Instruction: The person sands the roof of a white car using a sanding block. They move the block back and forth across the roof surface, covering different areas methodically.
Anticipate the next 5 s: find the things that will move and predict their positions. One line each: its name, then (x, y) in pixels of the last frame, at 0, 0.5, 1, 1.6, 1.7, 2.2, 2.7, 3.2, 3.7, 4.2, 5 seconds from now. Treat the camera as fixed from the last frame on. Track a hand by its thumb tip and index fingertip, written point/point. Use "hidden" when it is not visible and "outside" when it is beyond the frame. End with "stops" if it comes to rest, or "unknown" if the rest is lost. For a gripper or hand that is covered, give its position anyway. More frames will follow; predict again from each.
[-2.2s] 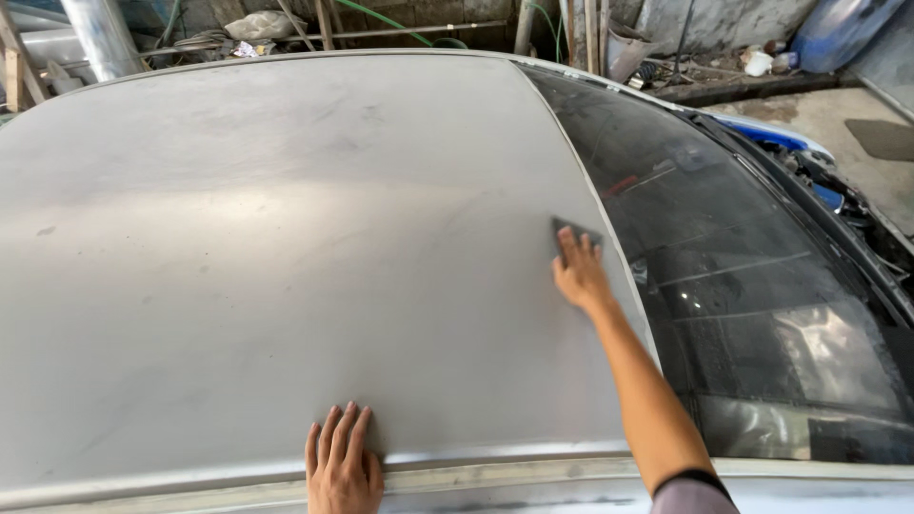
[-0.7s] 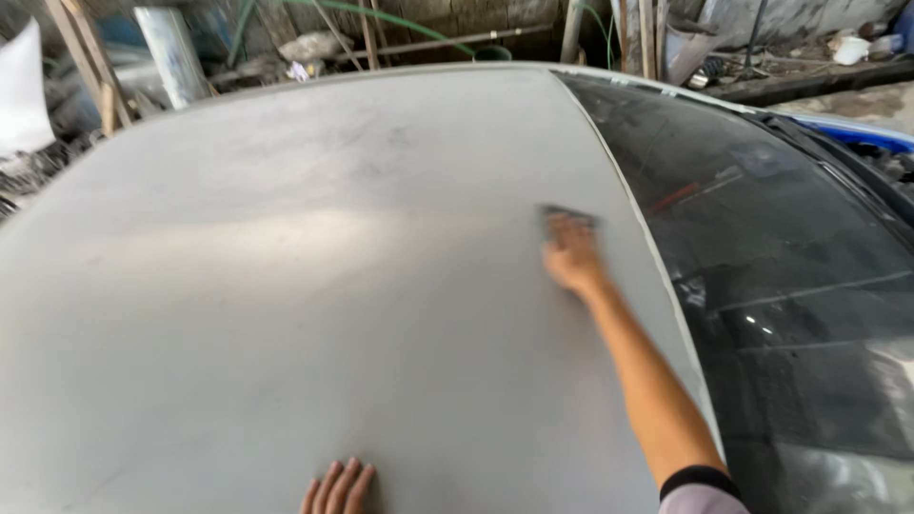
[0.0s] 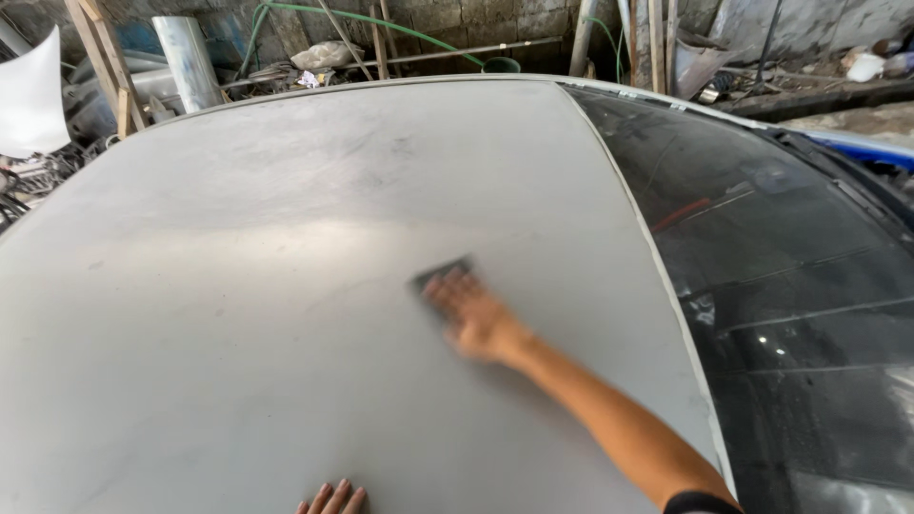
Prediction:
dark gray square sanding pad: (446, 286) (474, 270) (457, 366) (499, 433) (481, 453) (498, 473) (609, 466) (572, 240) (584, 235) (557, 226) (593, 286)
left hand: (372, 492)/(362, 467) (369, 488)/(361, 468) outside/(357, 476) (373, 491)/(370, 442) (411, 493)/(421, 445) outside/(528, 479) outside/(653, 480) (608, 258)/(608, 226) (612, 250)/(618, 222) (590, 234)/(586, 208) (608, 318)/(631, 290)
right hand: (463, 326)/(448, 288) (490, 320)/(469, 288) (508, 401)/(471, 375) (495, 475)/(479, 446) (505, 481)/(479, 454) (635, 458)/(651, 419) (690, 499)/(706, 459) outside/(704, 490) outside/(690, 489) outside/(684, 481) (672, 489)/(683, 461)

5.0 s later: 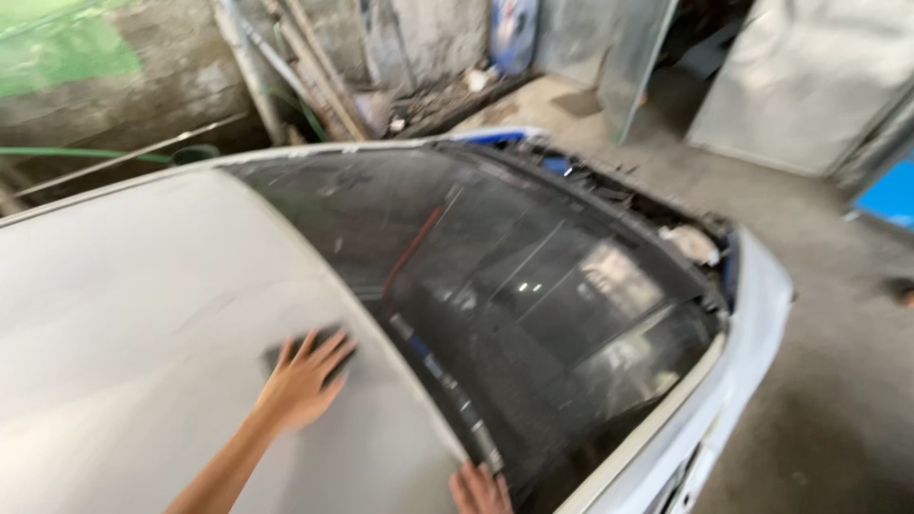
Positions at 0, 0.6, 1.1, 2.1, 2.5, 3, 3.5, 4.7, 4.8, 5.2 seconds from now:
dark gray square sanding pad: (307, 357) (276, 304) (128, 392) (211, 398) (286, 420) (317, 446) (365, 442) (4, 466) outside outside
left hand: (335, 377)/(344, 340) (306, 310)/(300, 287) (182, 378)/(160, 356) (243, 408)/(243, 374) (320, 443)/(320, 401) (349, 469)/(353, 426) (393, 477)/(398, 432) (80, 427)/(57, 400) (11, 459)/outside outside/(102, 486)
right hand: (448, 491)/(448, 458) outside/(466, 478) (475, 503)/(471, 458) (479, 493)/(472, 451) (483, 498)/(475, 454) (481, 492)/(474, 448) (476, 501)/(469, 453) (473, 496)/(464, 450) (475, 492)/(466, 449) (452, 496)/(453, 450)

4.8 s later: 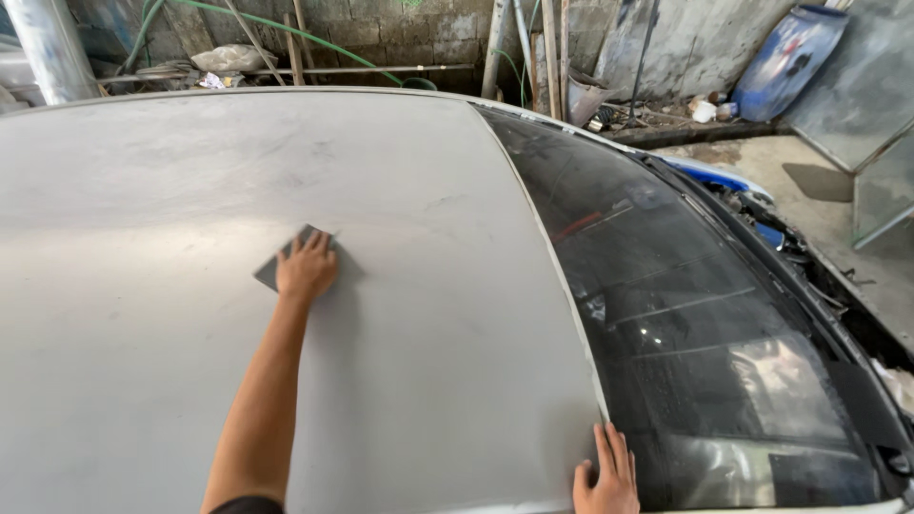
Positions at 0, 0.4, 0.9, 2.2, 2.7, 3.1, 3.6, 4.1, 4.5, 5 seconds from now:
dark gray square sanding pad: (296, 260) (416, 343) (394, 429) (412, 443) (379, 443) (107, 462) (87, 476) (64, 485) (242, 438) (321, 427)
left hand: (335, 244)/(329, 216) (396, 314)/(390, 288) (371, 425)/(376, 407) (437, 474)/(438, 423) (404, 460)/(409, 408) (168, 445)/(144, 404) (172, 440)/(136, 403) (152, 433)/(112, 398) (286, 447)/(265, 404) (345, 458)/(352, 405)
right hand: (592, 460)/(600, 423) (581, 448)/(596, 415) (575, 430)/(590, 398) (543, 423)/(532, 392) (541, 417)/(529, 386) (540, 414)/(529, 386) (541, 405)/(529, 375) (535, 406)/(521, 375) (524, 412)/(521, 381) (444, 472)/(434, 439)

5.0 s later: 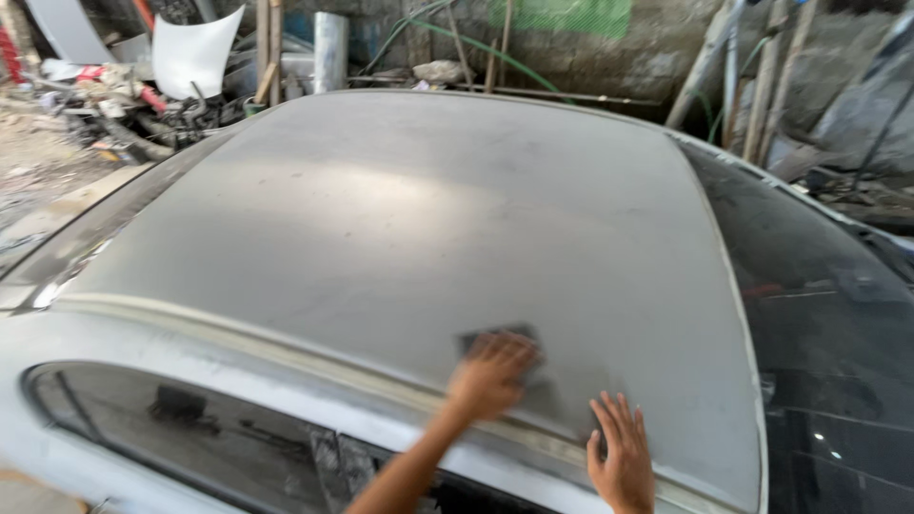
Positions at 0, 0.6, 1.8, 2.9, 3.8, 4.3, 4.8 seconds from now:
dark gray square sanding pad: (500, 357) (460, 288) (380, 263) (375, 258) (552, 274) (567, 291) (600, 338)
left hand: (512, 387)/(527, 350) (479, 308)/(478, 279) (413, 261)/(407, 233) (408, 238)/(392, 218) (561, 291)/(565, 261) (584, 316)/(590, 283) (621, 367)/(628, 330)
right hand: (595, 430)/(595, 399) (612, 441)/(599, 405) (614, 458)/(598, 420) (615, 465)/(599, 425) (621, 478)/(600, 432) (601, 474)/(595, 434) (592, 473)/(592, 430)

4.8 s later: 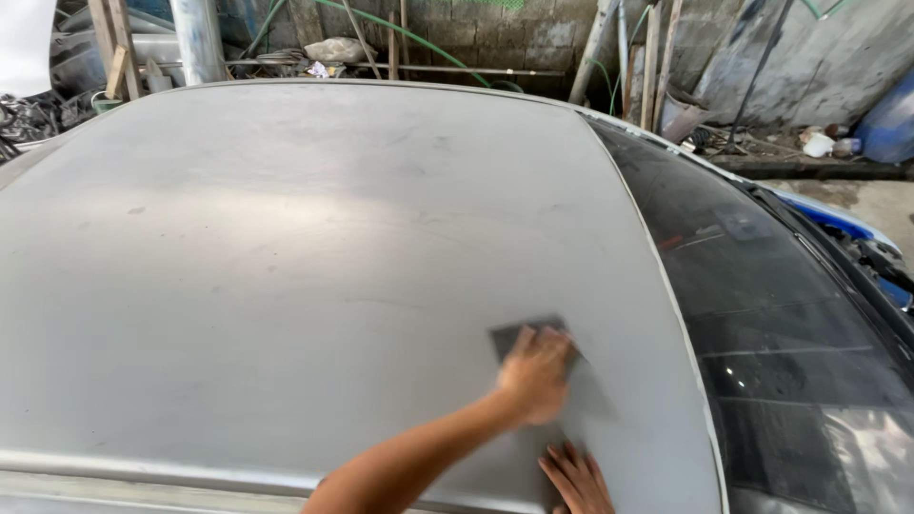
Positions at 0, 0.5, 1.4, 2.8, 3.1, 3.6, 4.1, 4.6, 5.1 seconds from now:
dark gray square sanding pad: (534, 348) (485, 317) (365, 252) (532, 257) (513, 249) (597, 307) (602, 352) (468, 273) (374, 265)
left hand: (559, 378)/(561, 336) (505, 352)/(509, 314) (403, 248)/(389, 224) (558, 280)/(549, 250) (538, 260)/(533, 235) (619, 330)/(629, 303) (598, 346)/(606, 312) (493, 302)/(487, 265) (408, 270)/(391, 242)
right hand: (543, 500)/(538, 454) (545, 492)/(543, 453) outside/(546, 473) (535, 477)/(532, 452) (533, 490)/(527, 464) (550, 510)/(545, 476) (554, 509)/(547, 468) (554, 476)/(552, 448) (546, 489)/(545, 431)

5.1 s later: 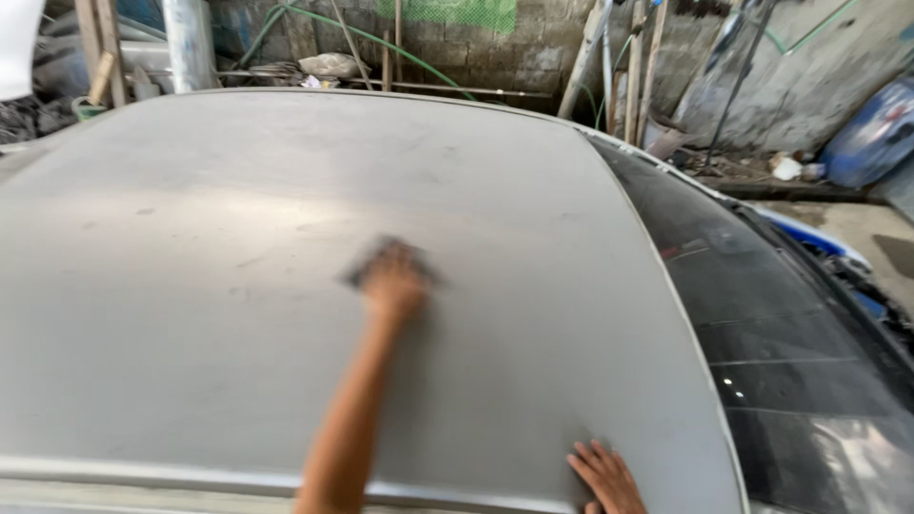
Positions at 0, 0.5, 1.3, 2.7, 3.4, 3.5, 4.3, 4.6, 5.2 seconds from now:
dark gray square sanding pad: (390, 268) (313, 309) (517, 406) (529, 441) (470, 424) (366, 404) (324, 433) (524, 410) (500, 427)
left hand: (424, 274)/(407, 246) (358, 294)/(337, 269) (545, 422)/(542, 377) (569, 484)/(575, 434) (513, 452)/(509, 403) (416, 410)/(391, 372) (393, 403)/(365, 369) (553, 423)/(552, 385) (484, 415)/(460, 407)
right hand: (560, 495)/(558, 437) (591, 462)/(569, 426) (590, 438)/(585, 413) (641, 449)/(627, 418) (630, 435)/(615, 409) (641, 446)/(627, 421) (646, 472)/(633, 443) (645, 473)/(633, 445) (612, 481)/(618, 440)

